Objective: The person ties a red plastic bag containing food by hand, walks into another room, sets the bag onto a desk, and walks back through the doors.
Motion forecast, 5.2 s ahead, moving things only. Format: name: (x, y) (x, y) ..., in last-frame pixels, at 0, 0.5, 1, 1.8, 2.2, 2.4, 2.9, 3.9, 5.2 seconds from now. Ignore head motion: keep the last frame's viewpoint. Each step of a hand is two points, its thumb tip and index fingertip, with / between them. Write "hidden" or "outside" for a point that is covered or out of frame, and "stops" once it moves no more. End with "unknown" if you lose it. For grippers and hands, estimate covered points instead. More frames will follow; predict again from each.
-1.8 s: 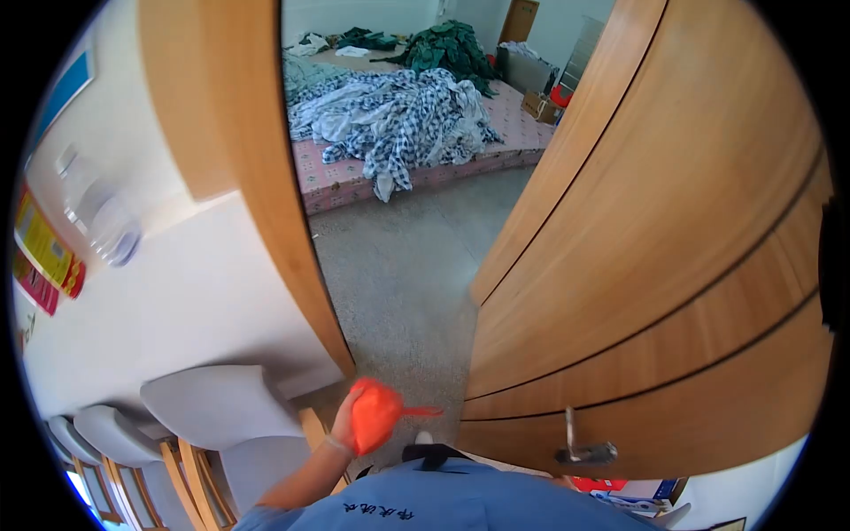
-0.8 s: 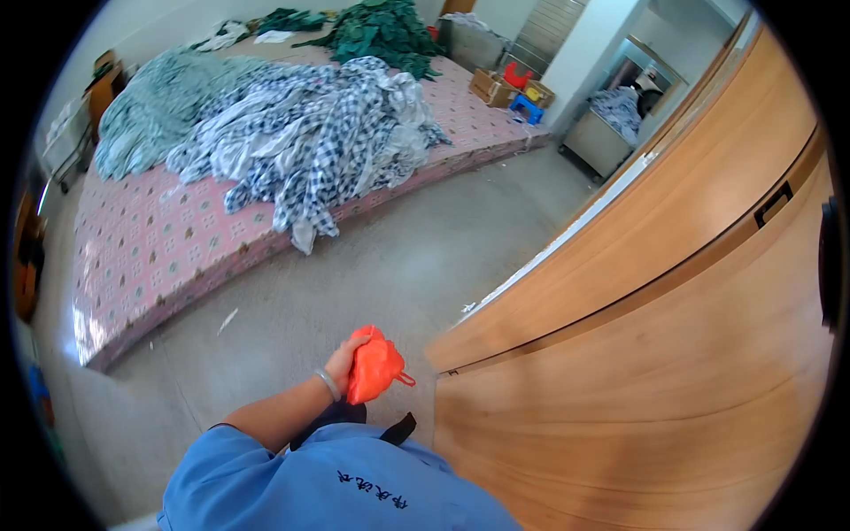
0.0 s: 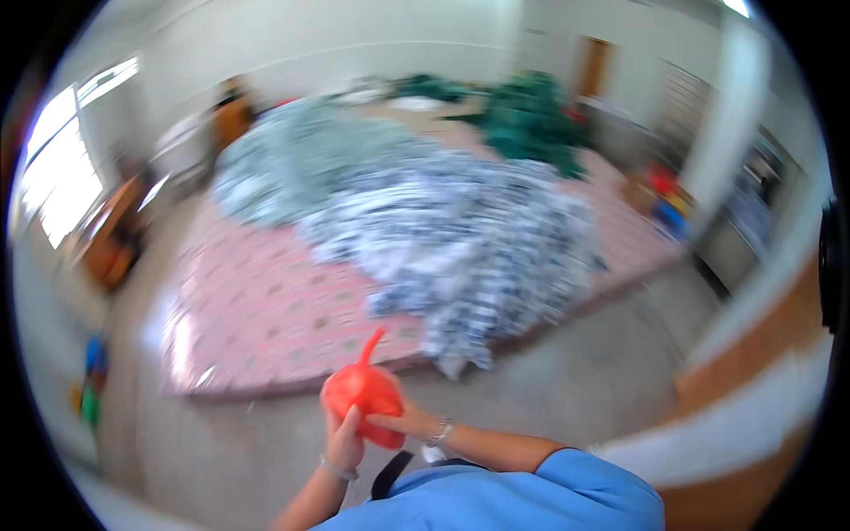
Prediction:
knotted red plastic bag of food: (367, 402) (148, 400) (102, 370) (58, 358) (58, 322) (56, 310) (62, 278) (92, 218) (116, 180)
left hand: (355, 408)/(338, 376) (142, 405)/(144, 398) (82, 383)/(90, 365) (52, 365)/(56, 359) (52, 320)/(55, 321) (47, 312)/(51, 314) (61, 281)/(65, 280) (83, 221)/(91, 222) (115, 179)/(117, 179)
right hand: (370, 416)/(373, 368) (156, 404)/(146, 389) (120, 371)/(106, 356) (59, 357)/(58, 351) (58, 322)/(58, 320) (54, 304)/(55, 307) (60, 271)/(62, 267) (93, 213)/(96, 212) (116, 179)/(119, 178)

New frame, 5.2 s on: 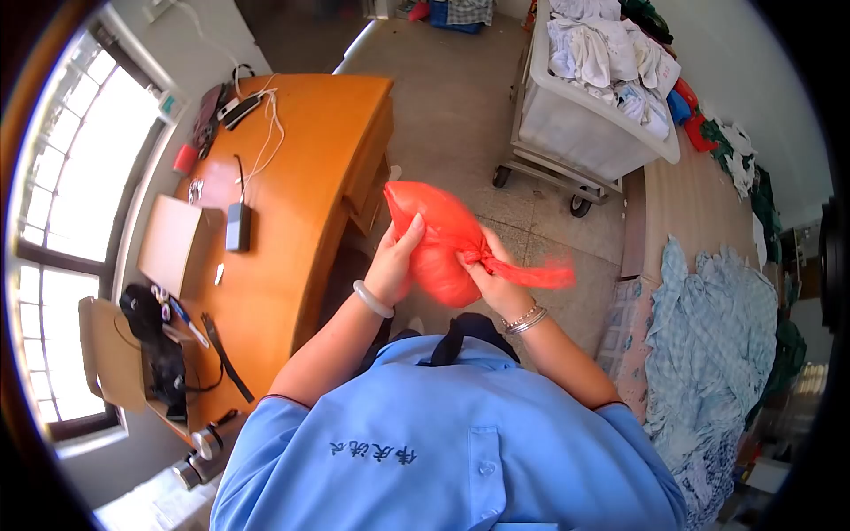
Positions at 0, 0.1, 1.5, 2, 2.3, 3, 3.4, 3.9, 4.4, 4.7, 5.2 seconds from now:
knotted red plastic bag of food: (440, 243) (452, 192) outside (331, 20) (325, 20) (325, 16) (324, 32) (329, 10) (330, 25) (339, 16) (336, 17)
left hand: (414, 218)/(427, 207) (429, 161)/(440, 158) (359, 21)/(340, 22) (322, 21)/(318, 22) (305, 23)/(305, 25) (306, 28)/(303, 24) (304, 34)/(303, 34) (306, 21)/(303, 24) (308, 33)/(309, 33) (316, 31)/(318, 30) (314, 30)/(316, 30)
right hand: (456, 260)/(465, 224) (465, 203)/(472, 174) outside outside outside/(314, 6) (324, 4)/(316, 16) (351, 2)/outside (343, 5)/outside outside/(311, 12) (354, 12)/(328, 5) (352, 15)/(329, 9)

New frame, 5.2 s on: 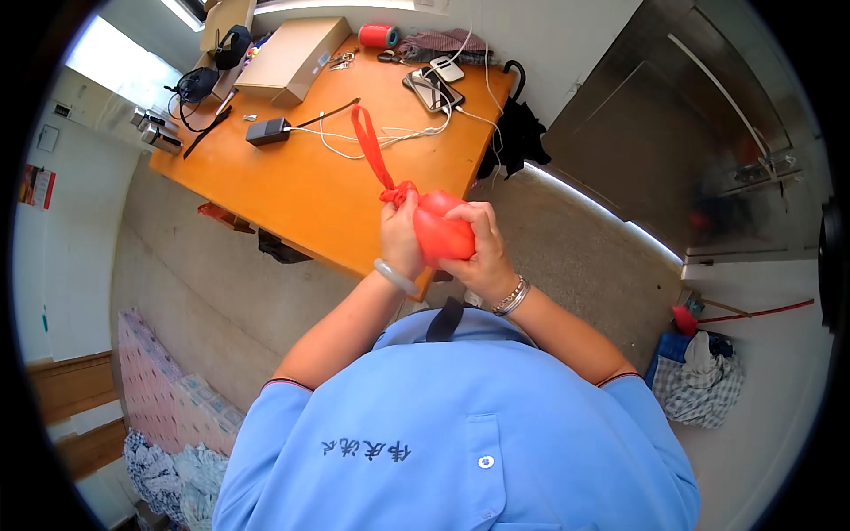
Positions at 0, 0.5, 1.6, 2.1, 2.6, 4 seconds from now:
knotted red plastic bag of food: (441, 228) (437, 228) (468, 191) (433, 209) (441, 202) (432, 198)
left hand: (409, 189)/(414, 191) (401, 192)/(407, 192) (405, 185)/(427, 181) (427, 199)/(444, 196) (433, 197)/(436, 184) (354, 171)/(401, 161)
right hand: (436, 260)/(451, 212) (431, 232)/(447, 192) (513, 172)/(454, 174) (434, 222)/(453, 179) (435, 222)/(461, 170) (465, 183)/(458, 163)

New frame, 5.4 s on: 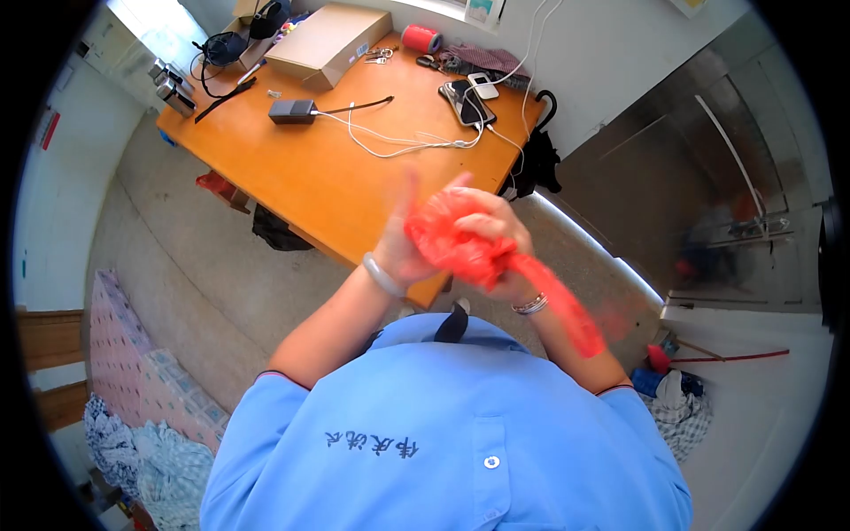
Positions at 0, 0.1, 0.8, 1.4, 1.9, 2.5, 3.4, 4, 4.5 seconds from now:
knotted red plastic bag of food: (458, 238) (449, 255) (463, 223) (479, 233) (628, 176) (599, 158) (531, 84) stops
left hand: (405, 170)/(480, 183) (438, 179)/(490, 201) (428, 200)/(467, 205) (440, 210)/(463, 215) (522, 211)/(525, 212) (482, 245)/(487, 242) (463, 276)/(467, 271) (461, 283)/(465, 280) (463, 292)/(466, 291)
right hand: (448, 261)/(469, 218) (437, 271)/(454, 239) (485, 187)/(459, 184) (568, 187)/(556, 187) (630, 146)/(625, 154) (616, 119)/(611, 125) (529, 117)/(519, 105) (548, 144)/(542, 141) (539, 116)/(532, 112)

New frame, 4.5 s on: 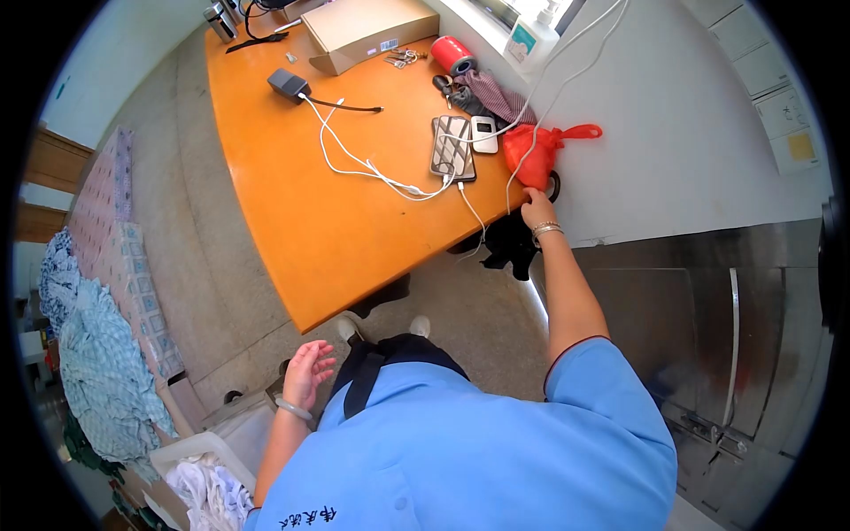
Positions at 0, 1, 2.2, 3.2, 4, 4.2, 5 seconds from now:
left hand: (314, 345)/(322, 344) (180, 329)/(185, 328) (112, 246)/(118, 251) (95, 157)/(97, 158) (89, 142)/(91, 141) (89, 136)/(92, 136) (72, 150)/(75, 149)
right hand: (529, 198)/(525, 189) (241, 339)/(253, 331) (144, 144)/(148, 145) (123, 88)/(125, 89) (111, 74)/(112, 74) (107, 82)/(108, 83) (78, 116)/(79, 116)

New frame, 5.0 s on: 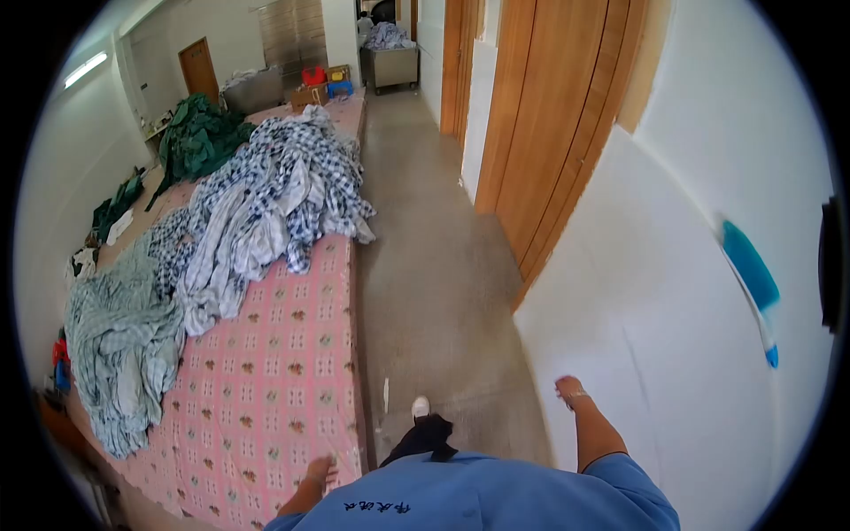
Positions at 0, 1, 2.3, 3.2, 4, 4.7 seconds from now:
wooden door with black stripes and lever handle: (558, 126) (589, 120) (643, 121) (647, 121) hidden hidden
left hand: (329, 453)/(334, 459) (428, 207)/(428, 211) (620, 199)/(620, 202) (625, 167)/(622, 163) (713, 230)/(711, 231) (736, 280)/(733, 280)
right hand: (555, 383)/(553, 386) (580, 154)/(574, 158) (614, 218)/(612, 224) (668, 272)/(664, 277) (718, 299)/(715, 303) (756, 340)/(754, 343)

